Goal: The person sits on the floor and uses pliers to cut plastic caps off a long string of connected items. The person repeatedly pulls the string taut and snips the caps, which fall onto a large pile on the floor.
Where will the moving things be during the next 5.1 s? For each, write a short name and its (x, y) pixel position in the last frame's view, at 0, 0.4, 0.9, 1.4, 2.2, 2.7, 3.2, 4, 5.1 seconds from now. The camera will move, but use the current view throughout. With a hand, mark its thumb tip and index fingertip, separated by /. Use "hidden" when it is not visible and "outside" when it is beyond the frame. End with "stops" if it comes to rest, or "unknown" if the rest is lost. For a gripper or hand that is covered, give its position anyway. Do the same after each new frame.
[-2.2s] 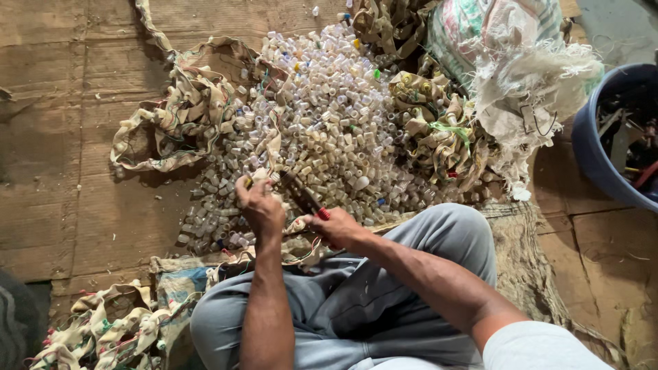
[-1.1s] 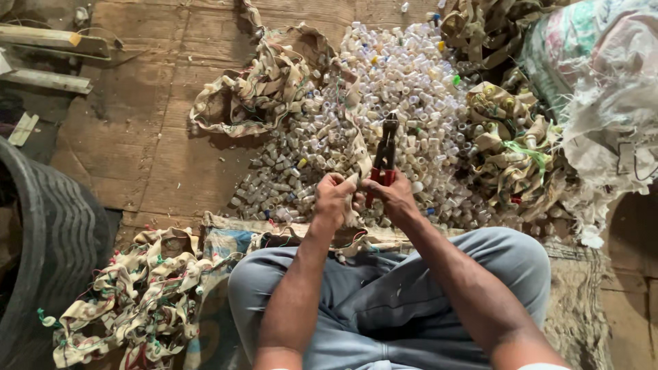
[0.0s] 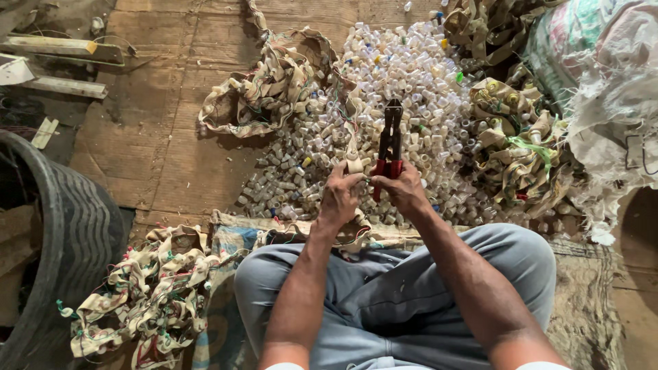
red-handled pliers: (390, 147) (382, 149) (362, 175) (355, 186) (356, 187) (359, 186) (357, 207) (363, 184) (358, 188)
long beige wired string with plastic caps: (353, 150) (330, 142) (329, 138) (328, 140) (326, 140) (321, 137) (317, 138) (315, 138) (321, 139)
left hand: (362, 182)/(363, 176) (341, 168)/(339, 165) (325, 160)/(329, 159) (325, 162)/(329, 159) (328, 166)/(329, 162) (327, 166)/(326, 166) (327, 163)/(323, 160) (327, 165)/(323, 164) (337, 169)/(332, 165)
right hand: (373, 176)/(379, 165) (377, 168)/(381, 168) (373, 201)/(377, 206) (370, 212)/(365, 199) (372, 211)/(355, 192) (372, 210)/(370, 199) (360, 221)/(360, 223) (379, 207)/(375, 192) (372, 211)/(365, 200)

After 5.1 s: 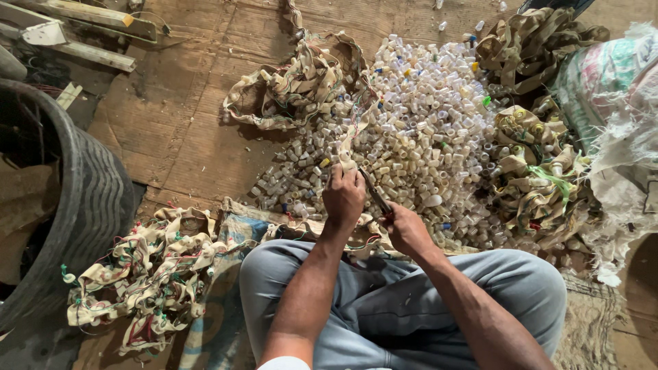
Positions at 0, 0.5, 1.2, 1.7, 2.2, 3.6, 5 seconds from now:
red-handled pliers: (376, 195) (383, 194) (411, 170) (414, 161) (412, 167) (393, 195) (382, 209)
long beige wired string with plastic caps: (347, 142) (345, 140) (374, 155) (381, 156) (358, 146) (343, 149) (352, 143)
left hand: (359, 173)/(355, 169) (356, 168)/(352, 165) (373, 190)/(371, 189) (384, 193)/(373, 186) (378, 180)/(364, 170) (357, 169)/(339, 155) (361, 172)/(344, 156)
right hand: (387, 220)/(381, 208) (378, 213)/(386, 224) (399, 183)/(400, 175) (394, 176)/(402, 167) (392, 178)/(401, 176) (387, 202)/(389, 201) (379, 220)/(379, 216)

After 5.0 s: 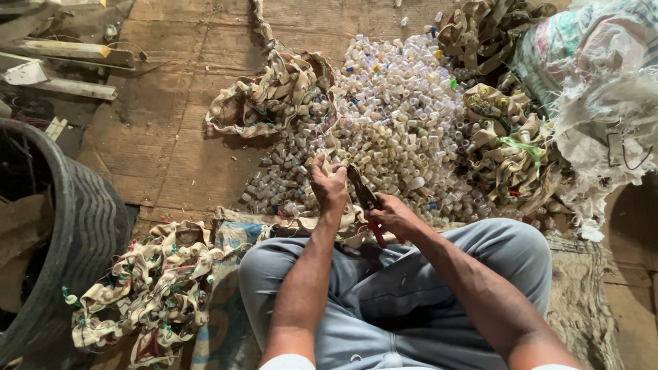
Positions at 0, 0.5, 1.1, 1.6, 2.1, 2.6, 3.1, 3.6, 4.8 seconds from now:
red-handled pliers: (367, 200) (368, 194) (378, 191) (386, 185) (392, 159) (385, 164) (397, 163) (384, 192) (356, 190)
long beige wired string with plastic caps: (331, 142) (332, 142) (329, 141) (315, 145) (354, 157) (350, 156) (351, 150) (334, 148) (319, 144)
left hand: (343, 168)/(325, 155) (347, 167)/(328, 153) (337, 165)/(322, 150) (323, 175)/(299, 149) (355, 199)/(352, 168) (371, 182)/(368, 173) (363, 179)/(364, 175) (348, 168)/(345, 162) (327, 163)/(323, 159)
right hand: (365, 212)/(365, 208) (357, 205)/(374, 222) (371, 196)/(377, 205) (380, 190)/(382, 199) (373, 175)/(381, 157) (371, 176)/(375, 169) (379, 170)/(384, 162) (375, 192)/(375, 190) (365, 218)/(362, 209)

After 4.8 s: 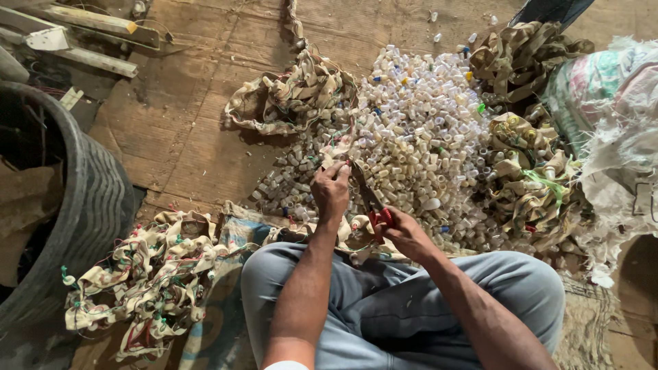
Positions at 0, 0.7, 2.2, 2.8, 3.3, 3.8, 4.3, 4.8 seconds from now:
red-handled pliers: (371, 198) (371, 199) (389, 191) (415, 157) (400, 153) (398, 178) (389, 196) (378, 202)
long beige wired string with plastic caps: (339, 147) (340, 147) (340, 146) (367, 165) (370, 171) (364, 170) (348, 156) (344, 154)
left hand: (345, 168)/(342, 163) (346, 173)/(344, 166) (349, 171)/(349, 168) (374, 199)/(363, 210) (379, 217)/(373, 216) (371, 191)/(372, 189) (351, 177)/(350, 177) (348, 175)/(348, 177)
right hand: (377, 228)/(374, 218) (387, 228)/(376, 203) (387, 206)/(385, 214) (393, 184)/(401, 176) (390, 180)/(394, 171) (384, 195)/(389, 186) (388, 221)/(387, 211) (390, 228)/(382, 204)

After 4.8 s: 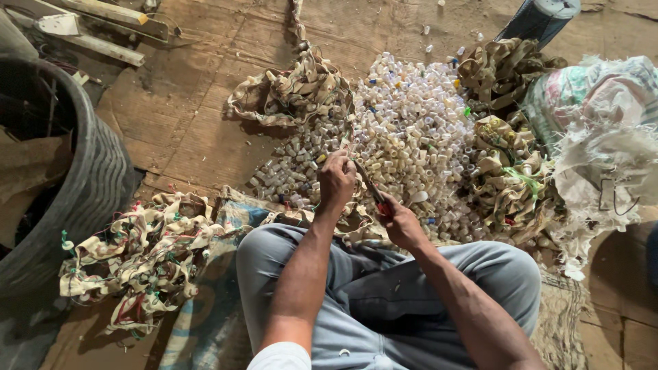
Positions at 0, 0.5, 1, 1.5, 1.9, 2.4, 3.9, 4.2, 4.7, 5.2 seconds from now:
red-handled pliers: (373, 191) (374, 190) (379, 189) (387, 180) (393, 175) (394, 177) (383, 206) stops
long beige wired string with plastic caps: (345, 141) (345, 140) (345, 142) (345, 159) (366, 160) (368, 163) (357, 157) stops
left hand: (348, 161)/(348, 163) (351, 164)/(350, 164) (347, 162)/(348, 164) (324, 161)/(333, 158) (380, 203)/(378, 204) (376, 190)/(371, 179) (375, 182)/(376, 179) (376, 180)/(375, 176) (376, 184)/(375, 172) (375, 187)/(375, 173)
right hand: (384, 216)/(377, 194) (391, 216)/(377, 189) (377, 204)/(378, 218) (383, 193)/(379, 194) (377, 184)/(381, 187) (377, 184)/(383, 188) (385, 178)/(381, 185) (387, 176)/(381, 179) (384, 180)/(379, 178) (382, 183)/(377, 179)

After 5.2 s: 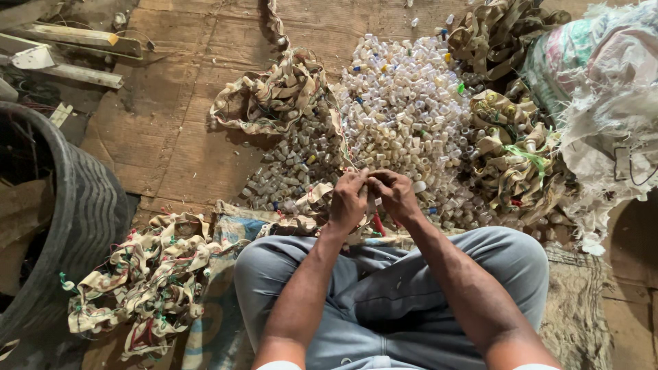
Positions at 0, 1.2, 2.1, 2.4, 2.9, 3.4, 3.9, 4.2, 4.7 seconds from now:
red-handled pliers: (375, 208) (375, 208) (383, 175) (395, 169) (390, 211) (379, 179) (372, 179) (364, 191) (359, 191)
long beige wired string with plastic caps: (345, 155) (338, 152) (331, 145) stops
left hand: (365, 185)/(364, 170) (357, 174)/(356, 171) (333, 161)/(334, 158) (336, 162)/(337, 160) (333, 161)/(332, 161) (333, 161)/(333, 161) (333, 162)/(333, 162) (327, 161)/(326, 160) (333, 164)/(331, 163)
right hand: (372, 180)/(367, 177) (383, 187)/(386, 185) (379, 190)/(382, 191) (387, 182)/(392, 189) (379, 214)/(381, 211) (382, 210)/(384, 206) (383, 214)/(375, 206) (380, 222)/(377, 218) (381, 225)/(374, 219)

